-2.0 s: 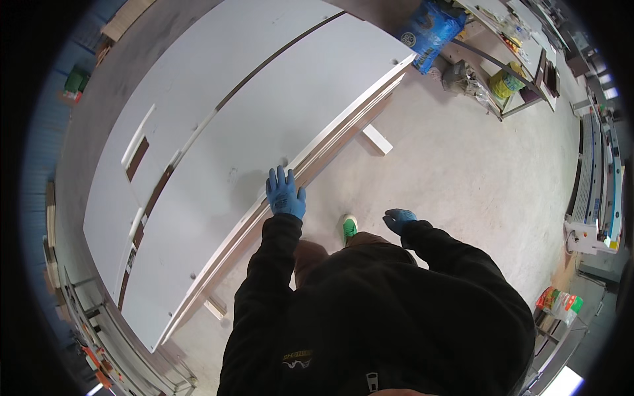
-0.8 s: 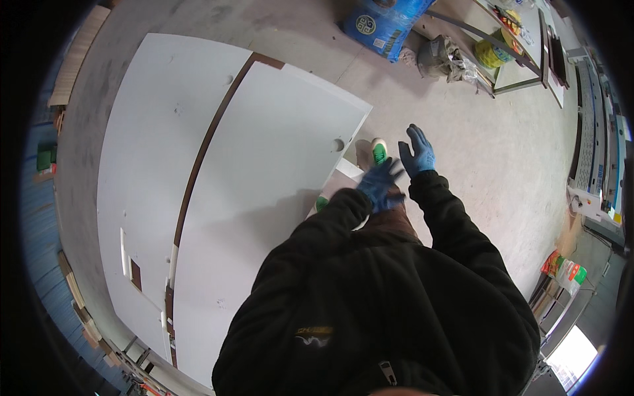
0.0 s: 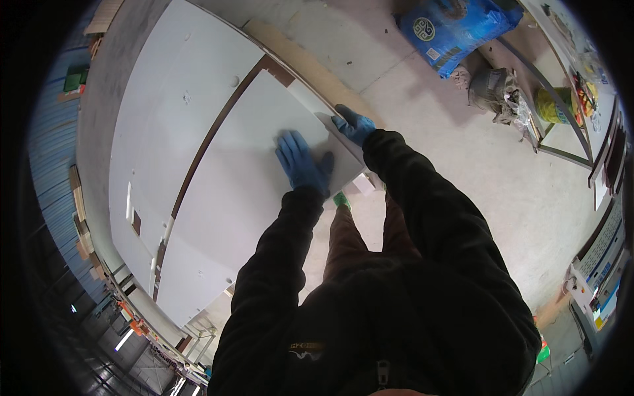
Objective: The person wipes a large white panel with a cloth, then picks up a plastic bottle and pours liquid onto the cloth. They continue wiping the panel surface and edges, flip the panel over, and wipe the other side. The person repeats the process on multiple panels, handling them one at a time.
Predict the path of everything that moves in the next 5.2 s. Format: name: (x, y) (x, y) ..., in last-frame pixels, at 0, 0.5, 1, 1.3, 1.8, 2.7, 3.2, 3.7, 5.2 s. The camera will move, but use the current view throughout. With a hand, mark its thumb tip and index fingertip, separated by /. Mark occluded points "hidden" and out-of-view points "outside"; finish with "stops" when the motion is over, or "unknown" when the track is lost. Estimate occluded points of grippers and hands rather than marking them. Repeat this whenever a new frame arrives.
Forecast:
long white panel with hinge holes: (240, 188) (243, 179) (244, 174) (249, 169) (247, 170) (245, 170) (250, 178) (251, 182) (231, 210)
left hand: (331, 154)/(297, 133) (332, 156)/(296, 134) (336, 157)/(299, 135) (346, 152)/(307, 130) (346, 150)/(306, 129) (347, 149)/(312, 126) (363, 176)/(335, 133) (359, 172)/(341, 138) (315, 219)/(309, 213)
right hand: (332, 121)/(336, 109) (328, 129)/(331, 112) (324, 136)/(333, 112) (324, 138)/(331, 113) (323, 138)/(331, 113) (324, 134)/(330, 111) (385, 169)/(389, 156) (368, 172)/(374, 152) (328, 202)/(313, 194)

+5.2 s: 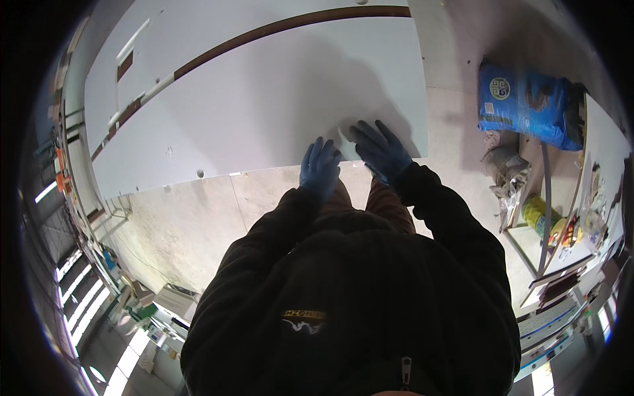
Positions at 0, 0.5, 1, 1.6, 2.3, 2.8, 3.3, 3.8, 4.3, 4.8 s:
long white panel with hinge holes: (258, 104) (234, 117) (231, 133) (232, 125) (256, 83) (256, 83) (219, 113) (240, 99) stops
left hand: (337, 166)/(337, 157) (329, 165)/(300, 162) (307, 143)/(316, 149) (306, 148)/(316, 147) (286, 139)/(257, 131) (195, 205)/(204, 213) (208, 161)/(205, 165) (308, 158)/(306, 156) (467, 142)/(468, 110) (429, 43)/(405, 22)
right hand: (366, 160)/(361, 145) (388, 154)/(384, 147) (390, 144)/(388, 136) (388, 148)/(386, 139) (394, 147)/(392, 139) (406, 147)/(399, 137) (389, 138)/(392, 125) (402, 181)/(404, 168) (480, 235)/(482, 232) (503, 161)/(504, 156)

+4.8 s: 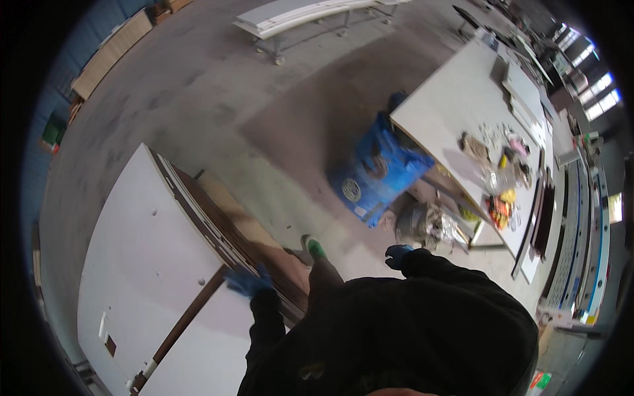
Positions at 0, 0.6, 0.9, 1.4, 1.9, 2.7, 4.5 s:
left hand: (258, 263)/(234, 266) (285, 151)/(282, 153) (246, 146)/(245, 159) (251, 89)/(246, 100) (306, 39)/(300, 46) (335, 17)/(332, 20) (320, 7)/(325, 14)
right hand: (387, 263)/(386, 256) (356, 187)/(359, 189) (349, 141)/(353, 142) (329, 78)/(331, 84) (366, 62)/(368, 68) (380, 24)/(382, 28) outside

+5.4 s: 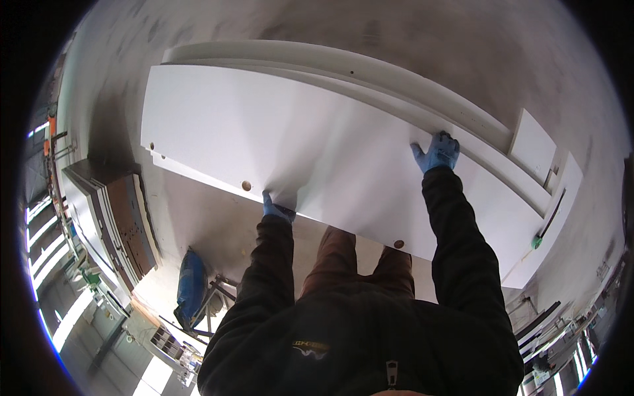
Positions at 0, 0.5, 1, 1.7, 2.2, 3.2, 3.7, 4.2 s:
long white panel with hinge holes: (317, 148) (319, 178) (317, 172) (347, 182) (385, 181) (324, 280) (284, 303) (269, 317)
left hand: (264, 188)/(284, 186) (281, 221)/(267, 210) (284, 212)/(274, 206) (288, 194)/(278, 182) (303, 194)/(300, 173) (328, 290)/(341, 287) (277, 326)/(284, 325) (265, 350)/(263, 343)
right hand: (415, 146)/(439, 135) (406, 172)/(422, 172) (414, 164)/(425, 163) (429, 193)/(442, 200) (472, 295)/(478, 285) (305, 374)/(302, 368) (243, 359)/(238, 353) (219, 353)/(213, 347)

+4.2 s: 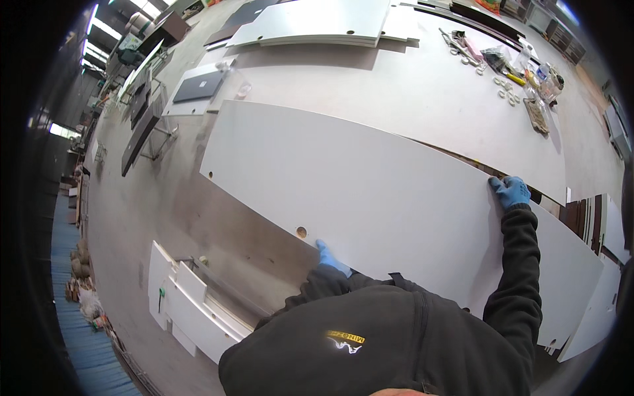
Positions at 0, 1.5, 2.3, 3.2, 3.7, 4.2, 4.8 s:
long white panel with hinge holes: (386, 203) (445, 150) (445, 164) (433, 159) (413, 140) (382, 128) (374, 135)
brown cloth: (536, 115) (536, 115) (538, 114) (517, 124) (463, 120) (441, 109) (438, 110)
left hand: (337, 240)/(352, 235) (393, 167)/(411, 180) (388, 160)/(400, 172) (393, 162)/(404, 173) (398, 156)/(419, 164) (371, 150)/(382, 157) (258, 108)/(230, 124)
right hand: (492, 178)/(504, 191) (498, 118)/(504, 127) (519, 109)/(524, 102) (518, 127)/(516, 119) (457, 131)/(458, 117) (433, 115)/(439, 104) (428, 115)/(436, 103)

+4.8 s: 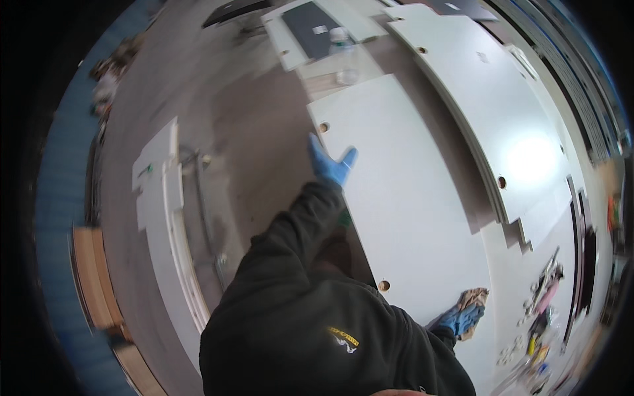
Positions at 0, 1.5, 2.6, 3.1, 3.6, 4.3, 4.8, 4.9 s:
brown cloth: (471, 310) (411, 89) (389, 115) (399, 125) (403, 139) (396, 135) (384, 120) (392, 123)
clear plastic bottle with white cap: (343, 57) (317, 51) (319, 93) (333, 113) (343, 121) (335, 117) (326, 108) (328, 108)
left hand: (356, 153)/(315, 137) (322, 64)/(313, 45) (317, 95)/(332, 101) (331, 114)/(335, 124) (346, 112)/(344, 135) (337, 108)/(336, 133) (328, 102)/(332, 123) (327, 105)/(339, 116)
right hand: (460, 306)/(477, 304) (382, 96)/(405, 89) (400, 125)/(396, 120) (406, 142)/(402, 130) (412, 152)/(408, 139) (403, 148)/(400, 135) (394, 135)/(390, 124) (399, 138)/(396, 128)

